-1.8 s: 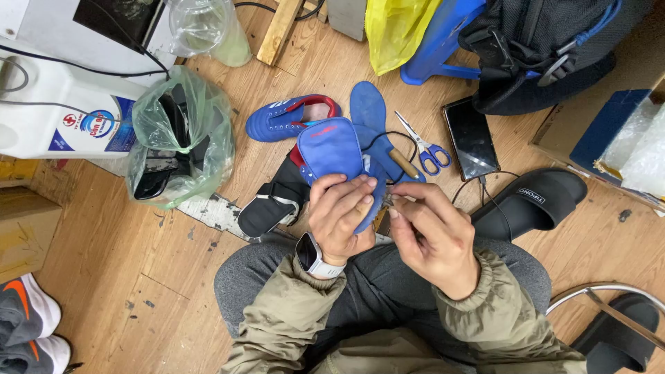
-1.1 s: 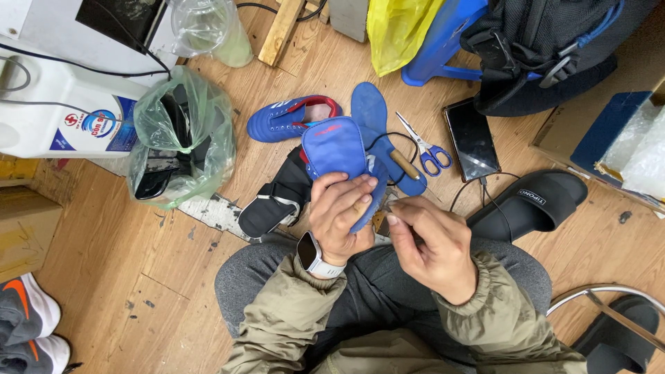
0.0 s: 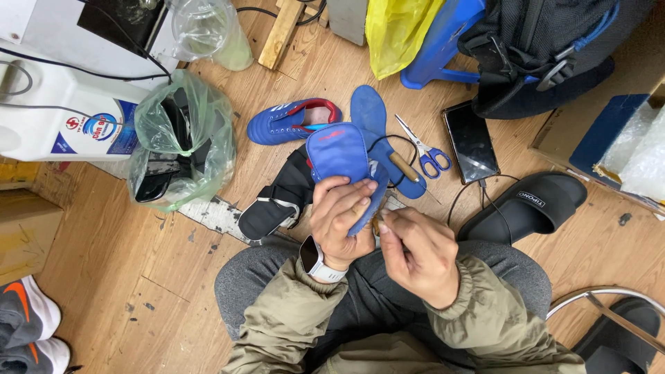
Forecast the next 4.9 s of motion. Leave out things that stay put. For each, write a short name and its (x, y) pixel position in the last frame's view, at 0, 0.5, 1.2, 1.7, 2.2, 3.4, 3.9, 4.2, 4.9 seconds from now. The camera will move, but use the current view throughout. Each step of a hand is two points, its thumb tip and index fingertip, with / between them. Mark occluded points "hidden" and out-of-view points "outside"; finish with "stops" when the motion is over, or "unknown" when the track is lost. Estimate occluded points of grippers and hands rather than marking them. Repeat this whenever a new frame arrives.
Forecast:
blue soleless shoe upper: (345, 171) (347, 172) (372, 206) (374, 206) (339, 192) (333, 192) (353, 188) (360, 173) (378, 178)
awl with pale wooden handle: hidden hidden (441, 193) (460, 195) (418, 234) hidden (419, 225) (427, 223) (450, 218)
left hand: (377, 206)/(374, 204) (378, 206)/(373, 203) (380, 195)/(376, 189) (385, 201)/(378, 197) (384, 198)/(384, 197) (380, 214)/(381, 220) (384, 220)/(383, 219) (373, 213)/(384, 214) (379, 212)/(381, 214)
right hand: (382, 219)/(379, 221) (385, 217)/(380, 221) (402, 190)/(388, 188) (420, 176)/(409, 173) (395, 197)/(388, 194) (399, 217)/(393, 225) (402, 200)/(405, 209) (406, 222)/(417, 202) (402, 225)/(390, 217)

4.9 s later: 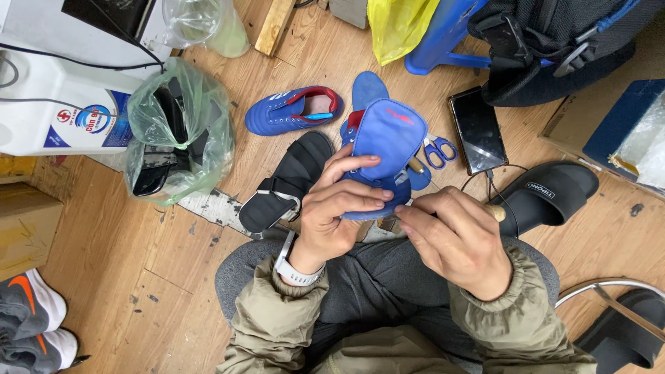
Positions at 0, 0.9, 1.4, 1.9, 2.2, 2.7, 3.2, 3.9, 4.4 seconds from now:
blue soleless shoe upper: (381, 168) (378, 166) (376, 164) (369, 162) (349, 156) (351, 160) (354, 160) stops
awl with pale wooden handle: (457, 212) (456, 215) (456, 215) (450, 212) (434, 221) (411, 234) (411, 238) hidden hidden
left hand: (383, 205)/(385, 207) (383, 205)/(385, 204) (381, 201)/(383, 202) (376, 201)/(383, 199) (369, 204)/(377, 199) (365, 201)/(372, 204) (368, 204)/(377, 206) stops
right hand: (406, 219)/(393, 210) (404, 210)/(392, 206) (403, 205)/(392, 205) (400, 207)/(389, 203) (391, 223)/(382, 220) (393, 218)/(390, 217) (393, 221)/(386, 215) (388, 227)/(382, 222) (389, 221)/(383, 217)

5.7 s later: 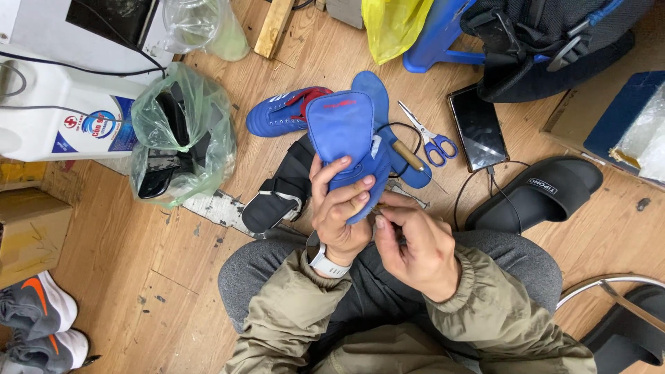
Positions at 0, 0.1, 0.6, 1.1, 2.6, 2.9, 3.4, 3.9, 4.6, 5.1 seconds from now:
blue soleless shoe upper: (353, 157) (354, 157) (356, 158) (359, 156) (382, 171) stops
awl with pale wooden handle: hidden hidden hidden hidden (460, 200) (459, 201) (460, 198) (455, 212) stops
left hand: (366, 198)/(373, 197) (366, 198)/(373, 197) (371, 203)/(375, 200) (366, 192)/(378, 194) (374, 207)/(371, 198) stops
right hand: (386, 216)/(383, 213) (390, 214)/(382, 209) (388, 211)/(386, 211) (381, 215)/(381, 214) (401, 198)/(395, 194) (398, 198)/(392, 196) (410, 203)/(394, 202) (401, 205)/(395, 200) stops

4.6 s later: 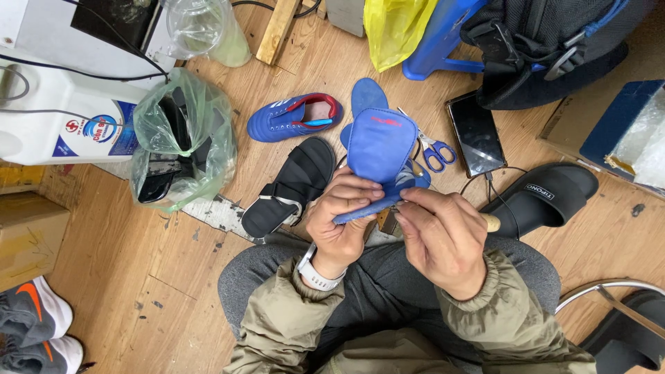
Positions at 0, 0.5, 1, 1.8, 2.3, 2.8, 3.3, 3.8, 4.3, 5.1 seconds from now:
blue soleless shoe upper: (382, 175) (383, 176) (387, 176) (387, 177) (394, 179) (399, 182) (411, 191) (385, 253) (378, 245) (377, 236)
awl with pale wooden handle: (451, 216) (455, 215) (460, 212) (461, 210) (465, 205) (449, 219) (463, 242) (464, 218) (465, 217) (460, 210)
left hand: (375, 211)/(370, 205) (377, 212)/(371, 206) (382, 212)/(376, 209) (384, 213)/(378, 207) (389, 216)/(385, 210) (394, 217)/(388, 211) (386, 228)/(373, 213) (383, 231)/(383, 214) (384, 234)/(382, 219) (388, 227)/(383, 216)
right hand: (400, 210)/(395, 205) (400, 208)/(396, 204) (409, 205)/(400, 208) (419, 209)/(400, 210) (431, 206)/(406, 212) (430, 212)/(422, 215) (412, 227)/(415, 221) (418, 225)/(404, 224) (424, 225)/(401, 219) (423, 209)/(394, 217)

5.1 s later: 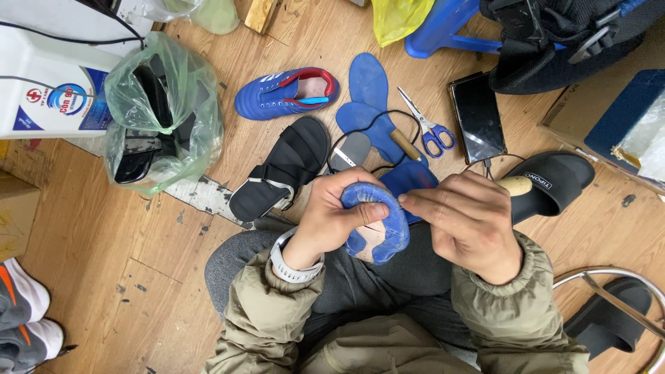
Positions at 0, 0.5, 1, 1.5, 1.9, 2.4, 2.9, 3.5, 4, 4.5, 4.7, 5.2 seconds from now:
blue soleless shoe upper: (378, 220) (388, 206) (385, 159) (384, 159) (388, 160) (388, 162) (380, 159) (384, 162) (367, 157) (362, 158) (365, 156) (395, 181)
awl with pale wooden handle: (472, 195) (480, 196) (467, 195) (463, 195) (462, 195) (472, 194) (482, 191) (466, 204) (470, 200) (483, 192) (468, 197) (545, 180)
left hand: (391, 211)/(386, 200) (398, 213)/(391, 203) (402, 205)/(393, 196) (402, 203)/(391, 197) (402, 203)/(394, 197) (408, 202)/(399, 195) (408, 199)/(400, 195) (409, 197)/(400, 193) (398, 190)/(396, 193) (391, 195)/(394, 197) (392, 194)/(395, 197) (350, 192)/(348, 172)
right hand: (430, 193)/(399, 201) (430, 188)/(413, 188) (424, 188)/(408, 197) (431, 187)/(404, 198) (426, 186)/(399, 197) (436, 186)/(409, 197) (439, 190)/(417, 196) (429, 201)/(399, 201) (424, 200)/(400, 199) (443, 194)/(412, 188) (425, 202)/(400, 200) (520, 159)/(521, 160)

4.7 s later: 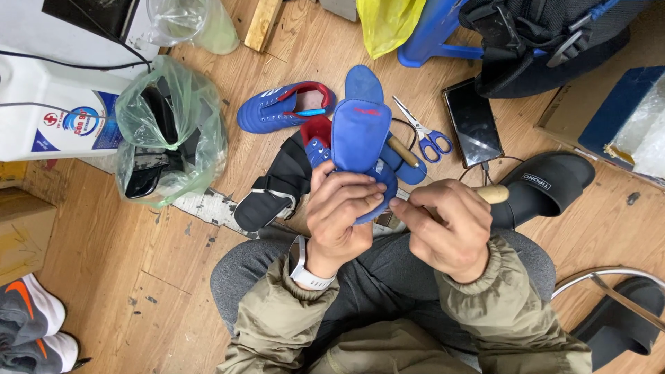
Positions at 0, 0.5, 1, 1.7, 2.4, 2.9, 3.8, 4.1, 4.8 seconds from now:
blue soleless shoe upper: (355, 165) (385, 187) (379, 216) (396, 289) (388, 342) (359, 340) (352, 328) (348, 333) (375, 301)
awl with pale wooden handle: (455, 201) (533, 182) (513, 206) (466, 317) (461, 366) (463, 363) (474, 371) (466, 368) (466, 331)
left hand: (382, 200)/(386, 203) (342, 199)/(340, 180) (325, 157)/(332, 153) (386, 270)/(369, 216) (341, 292)/(365, 287) (374, 329)/(354, 311) (365, 312)/(341, 296) (367, 317)/(342, 298) (388, 371)/(360, 255)
right hand: (415, 207)/(392, 206) (508, 163)/(508, 164) (542, 171)/(536, 176) (420, 312)/(432, 270) (419, 345)/(414, 337) outside/(442, 301) (422, 331)/(394, 323) (418, 322)/(390, 316) (424, 299)/(419, 284)

